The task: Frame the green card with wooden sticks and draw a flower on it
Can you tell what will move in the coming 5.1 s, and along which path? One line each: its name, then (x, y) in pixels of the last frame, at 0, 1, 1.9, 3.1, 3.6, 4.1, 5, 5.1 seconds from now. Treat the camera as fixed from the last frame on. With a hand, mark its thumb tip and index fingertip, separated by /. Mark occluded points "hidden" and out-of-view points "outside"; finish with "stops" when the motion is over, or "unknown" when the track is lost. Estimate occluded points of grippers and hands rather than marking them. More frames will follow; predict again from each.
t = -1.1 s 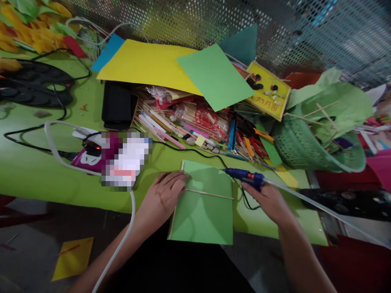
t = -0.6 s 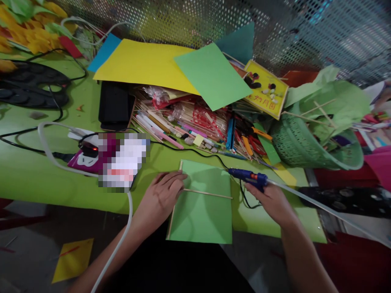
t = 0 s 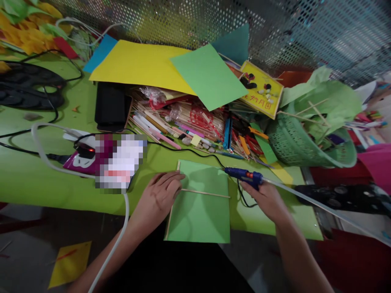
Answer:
blue hot glue gun: (247, 177) (251, 178) (249, 176) (239, 174) (240, 174) (263, 177) (267, 181) (267, 181)
wooden stick: (205, 194) (199, 192) (197, 192) (198, 192) (197, 192) (198, 192) (205, 184) (208, 183)
left hand: (177, 188)/(182, 190) (173, 186)/(175, 190) (171, 185)/(174, 189) (171, 186)/(173, 189) (171, 185)/(173, 189) (170, 186)/(172, 189) (176, 177)/(176, 180) (180, 176)/(179, 178)
right hand: (241, 182)/(245, 190) (245, 184)/(246, 190) (242, 182)/(244, 188) (233, 180)/(236, 184) (235, 180)/(238, 187) (256, 182)/(255, 191) (281, 190)/(285, 205) (283, 192)/(281, 197)

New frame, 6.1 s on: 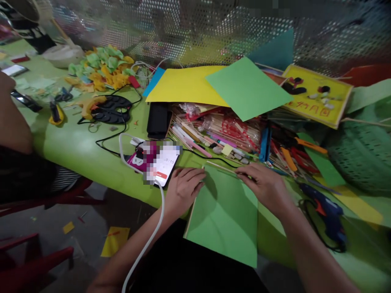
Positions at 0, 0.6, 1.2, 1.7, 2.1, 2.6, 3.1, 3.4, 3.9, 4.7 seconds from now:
left hand: (202, 182)/(208, 178) (203, 182)/(207, 178) (202, 182)/(206, 178) (200, 178)/(211, 170) stops
right hand: (240, 174)/(235, 173) (234, 174)/(230, 174) (234, 175)/(229, 174) (234, 174)/(229, 174) (234, 173)/(230, 173) (236, 172)/(230, 172) (276, 182)/(268, 178) (266, 188)/(257, 180) (263, 189)/(254, 179) (261, 189)/(257, 181)

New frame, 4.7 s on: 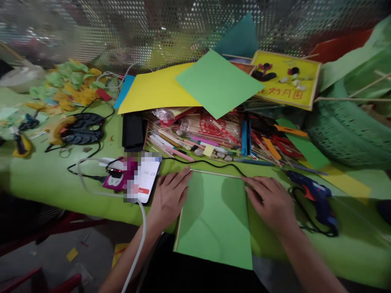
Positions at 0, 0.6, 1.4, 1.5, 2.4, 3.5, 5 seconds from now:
wooden stick: (216, 174) (211, 175) (206, 174) (206, 174) (214, 174) (217, 174) (214, 175)
right hand: (248, 187)/(243, 178) (231, 186)/(226, 175) (217, 189)/(214, 176) (216, 189)/(214, 176) (233, 186)/(226, 176) (246, 180)/(240, 170) (242, 189)/(236, 176)

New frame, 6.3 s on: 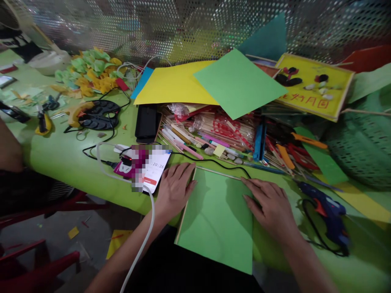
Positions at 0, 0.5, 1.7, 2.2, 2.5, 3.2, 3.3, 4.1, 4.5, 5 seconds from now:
green card with stick edging: (218, 218) (218, 218) (218, 218) (218, 218) (218, 218) (222, 228) (222, 229) (224, 228) (225, 222) (221, 210)
wooden stick: (220, 173) (223, 174) (223, 174) (222, 174) (224, 175) (218, 180) (221, 184) (204, 194) (194, 201) hidden
left hand: (193, 179)/(195, 165) (192, 180)/(198, 167) (192, 179)/(195, 164) (193, 181)/(199, 167) (193, 180)/(198, 167) (192, 180)/(191, 179) (191, 179)/(190, 180) (182, 204)/(179, 211) (189, 216)/(185, 221) (195, 190)/(202, 176)
right hand: (246, 195)/(242, 178) (251, 193)/(245, 180) (255, 191)/(250, 182) (248, 193)/(243, 180) (247, 193)/(243, 180) (267, 215)/(259, 201) (264, 224)/(256, 209) (249, 226)/(247, 205) (236, 206)/(233, 186) (247, 201)/(242, 182)

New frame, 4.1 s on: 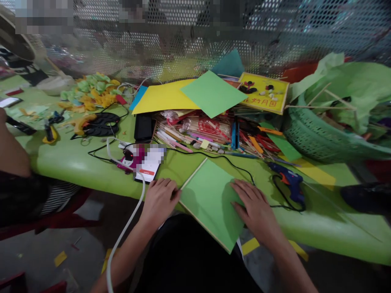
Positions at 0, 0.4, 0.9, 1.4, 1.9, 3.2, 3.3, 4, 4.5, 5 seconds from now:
green card with stick edging: (212, 202) (212, 196) (208, 186) stops
wooden stick: (194, 175) (186, 181) hidden hidden hidden hidden hidden hidden (182, 162) (182, 162)
wooden stick: hidden hidden hidden hidden hidden (234, 149) (236, 148) (238, 146) (237, 170) (239, 159)
wooden stick: hidden hidden hidden hidden hidden (234, 149) (237, 148) (238, 145) (237, 169) (239, 158)
clear and red plastic stick wrapper: hidden hidden hidden hidden hidden (217, 143) (219, 142) (222, 140) (188, 173) (135, 196)
left hand: (177, 190)/(174, 195) (183, 197)/(180, 201) (187, 177)/(192, 165) (194, 166)/(197, 157) (206, 148)/(208, 145) (208, 152)/(211, 153) (212, 155)/(213, 161) (211, 155)/(211, 163) (190, 180)/(190, 186) (130, 228)/(138, 220)
right hand: (233, 200)/(230, 185) (222, 187)/(218, 172) (229, 180)/(224, 166) (254, 153)/(248, 153) (244, 147)/(241, 146) (255, 139)/(257, 137) (257, 136)/(261, 133) (219, 151)/(219, 150) (251, 164)/(253, 165) (266, 154)/(268, 157)

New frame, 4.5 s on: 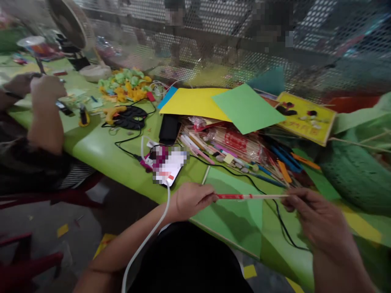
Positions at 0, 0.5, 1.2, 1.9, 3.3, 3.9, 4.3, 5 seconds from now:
wooden stick: (266, 197) (269, 185) (262, 192) (257, 179) (229, 177) (231, 180) (232, 183) (232, 183)
wooden stick: (266, 195) (269, 183) (262, 191) (268, 169) (229, 183) (242, 171) stops
clear and red plastic stick wrapper: (232, 197) (169, 207) (96, 219) hidden hidden hidden hidden hidden
left hand: (215, 196)/(212, 202) (141, 228)/(148, 221) (238, 194)/(242, 183) (242, 167)/(239, 171) (205, 198)/(211, 185) (206, 195)/(212, 184) (207, 188)/(213, 181) (208, 187)/(213, 179)
right hand: (288, 196)/(287, 196) (307, 189)/(307, 192) (293, 195)/(292, 194) (264, 185)/(262, 186) (246, 183)/(245, 187) (253, 173)/(250, 172) (244, 189)/(237, 187) (244, 189)/(236, 187)

